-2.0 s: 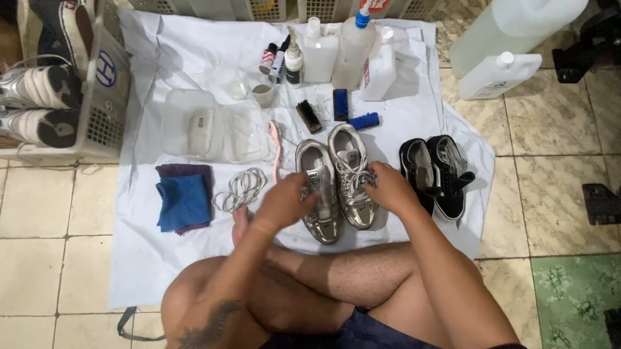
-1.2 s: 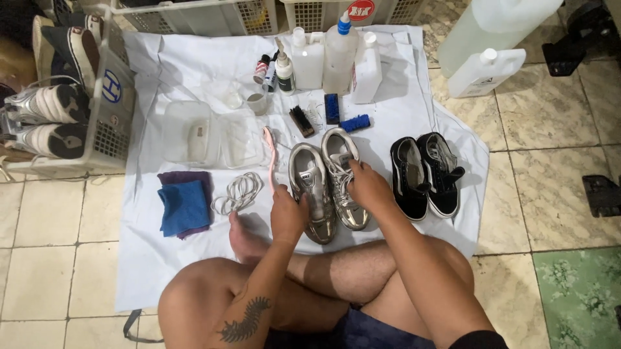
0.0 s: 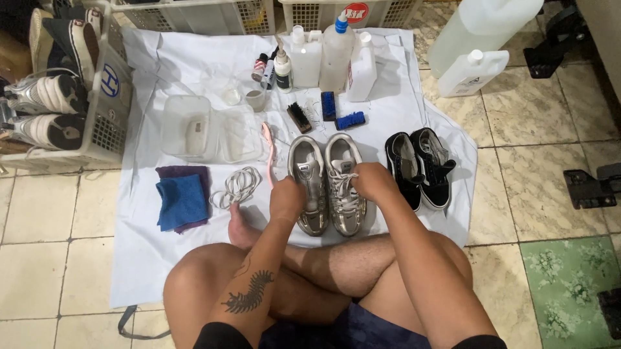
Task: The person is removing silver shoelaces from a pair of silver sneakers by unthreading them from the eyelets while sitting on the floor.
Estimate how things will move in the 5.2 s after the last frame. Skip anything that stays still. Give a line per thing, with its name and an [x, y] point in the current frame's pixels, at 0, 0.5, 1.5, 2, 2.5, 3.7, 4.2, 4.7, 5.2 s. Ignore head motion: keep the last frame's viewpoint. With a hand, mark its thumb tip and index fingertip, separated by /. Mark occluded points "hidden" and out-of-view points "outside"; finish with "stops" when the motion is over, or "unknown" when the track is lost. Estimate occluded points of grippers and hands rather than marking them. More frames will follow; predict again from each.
silver-white shoelace: [344, 184] [349, 186] [349, 180] [354, 175] [347, 182] [345, 179] stops
left hand: [297, 187]/[293, 190] [341, 189]/[343, 174] [343, 176]/[348, 170] [351, 182]/[352, 163] [344, 159]/[347, 164] [330, 160]/[336, 163] [335, 161]/[340, 164] [338, 173]/[336, 156] [347, 170]/[337, 158]
right hand: [355, 179]/[356, 178] [358, 181]/[354, 172] [363, 148]/[367, 151] [372, 136]/[373, 140] [377, 138]/[377, 130] [372, 175]/[375, 181] [375, 182]/[376, 176] [351, 173]/[352, 169] [355, 172]/[352, 167]

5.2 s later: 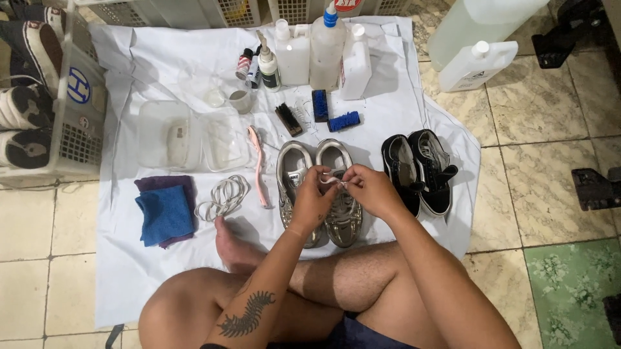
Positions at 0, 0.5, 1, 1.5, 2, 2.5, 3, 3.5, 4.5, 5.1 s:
silver-white shoelace: [337, 187] [338, 189] [341, 189] [339, 188] [335, 186] [334, 186] [339, 188] [345, 182] [329, 192] [332, 203]
left hand: [340, 186]/[329, 172] [338, 188]/[334, 175] [342, 189]/[340, 176] [337, 188]/[334, 178] [323, 177]/[320, 167] [324, 172]/[322, 162] [336, 169]/[342, 147] [330, 184]/[329, 177] [323, 193]/[318, 190] [325, 202]/[320, 202]
right hand: [348, 187]/[345, 182] [346, 189]/[346, 187] [348, 187]/[348, 183] [347, 183]/[353, 185] [338, 182]/[335, 177] [346, 182]/[348, 179] [345, 177]/[342, 175] [364, 161]/[358, 154] [328, 198]/[331, 197] [334, 185]/[322, 182]

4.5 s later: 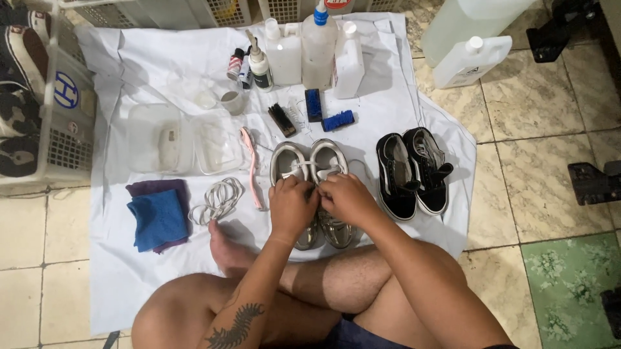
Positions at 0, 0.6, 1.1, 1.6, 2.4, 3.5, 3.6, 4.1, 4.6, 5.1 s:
silver-white shoelace: [322, 192] [325, 204] [326, 206] [325, 210] [324, 210] [331, 196] [333, 197] [344, 197] [341, 194] [338, 194]
left hand: [317, 193]/[311, 191] [318, 203]/[313, 203] [310, 190]/[306, 191] [313, 205]/[307, 202] [306, 229]/[300, 229] [298, 202]/[292, 192] [319, 200]/[315, 190] [339, 192]/[343, 179] [334, 173]/[330, 173] [322, 184]/[324, 170]
right hand: [322, 199]/[324, 197] [327, 185]/[315, 183] [323, 187]/[314, 181] [323, 191]/[312, 182] [323, 185]/[315, 181] [356, 162]/[358, 154] [360, 171]/[361, 170] [342, 192]/[348, 189] [354, 180]/[351, 179] [345, 189]/[344, 186]

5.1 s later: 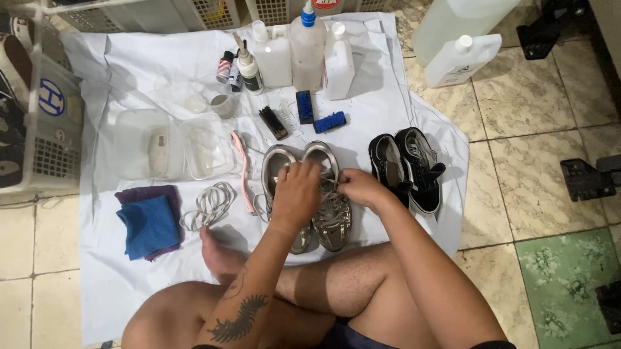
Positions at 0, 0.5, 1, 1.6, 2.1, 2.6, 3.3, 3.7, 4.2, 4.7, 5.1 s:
silver-white shoelace: [332, 196] [328, 190] [327, 193] [329, 196] [330, 197] [329, 199] [319, 212] [316, 208] [314, 216] [323, 208] [322, 214]
left hand: [315, 187]/[316, 172] [312, 193]/[310, 183] [315, 190]/[310, 183] [314, 189]/[309, 181] [313, 189]/[307, 182] [314, 188]/[307, 182] [308, 184]/[307, 177] [309, 186]/[308, 181] [311, 185]/[308, 180] [316, 201]/[303, 196] [303, 209]/[299, 211]
right hand: [338, 190]/[338, 187] [337, 187]/[338, 183] [334, 194]/[342, 187] [337, 189]/[341, 182] [359, 220]/[357, 209] [367, 197]/[368, 193] [317, 202]/[320, 204] [313, 213]/[318, 208] [308, 218]/[309, 215] [320, 186]/[320, 180] [312, 190]/[307, 188]

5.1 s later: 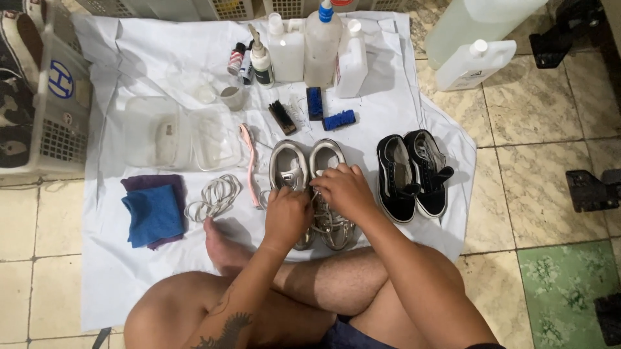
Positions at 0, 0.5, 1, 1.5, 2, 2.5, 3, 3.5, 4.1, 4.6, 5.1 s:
silver-white shoelace: [328, 212] [330, 213] [325, 211] [329, 207] [337, 204] [334, 200] [335, 202] [336, 201] [335, 201] [334, 204] [328, 206]
left hand: [309, 206]/[305, 208] [316, 202]/[312, 193] [305, 222]/[305, 222] [292, 219]/[290, 208] [322, 193]/[325, 181] [311, 186]/[317, 179] [319, 190]/[316, 185] stops
right hand: [320, 188]/[315, 186] [325, 185]/[313, 185] [322, 188]/[315, 186] [338, 171]/[330, 164] [346, 192]/[345, 191] [349, 208]/[352, 207] [360, 214]/[362, 212] [376, 229]/[378, 224] [380, 227]/[382, 222] [380, 220]/[381, 219] [328, 213]/[330, 211]

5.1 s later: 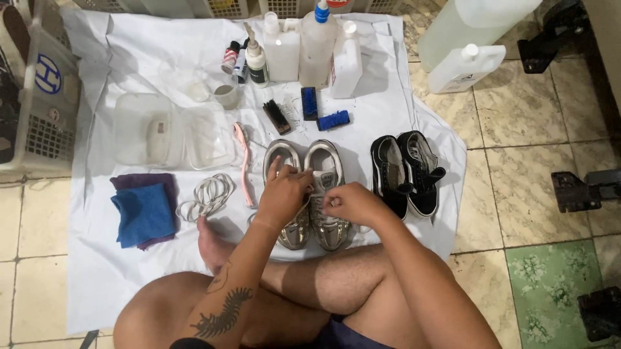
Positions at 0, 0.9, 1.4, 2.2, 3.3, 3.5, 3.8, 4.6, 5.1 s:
silver-white shoelace: [323, 206] [333, 194] [338, 197] [338, 199] [326, 203] [325, 207] [328, 209] [333, 211] [337, 221]
left hand: [310, 191]/[310, 183] [319, 203]/[314, 193] [335, 204]/[333, 201] [341, 214]/[338, 212] [335, 227]/[335, 227] [333, 254]/[338, 258] [325, 234]/[324, 237] [321, 246]/[318, 246] [312, 211]/[325, 195]
right hand: [324, 213]/[325, 210] [349, 175]/[350, 145] [339, 193]/[341, 191] [342, 197]/[347, 204] [340, 208]/[346, 213] [338, 209]/[345, 212] [339, 241]/[341, 241] [339, 184]/[347, 188] [338, 205]/[339, 202]

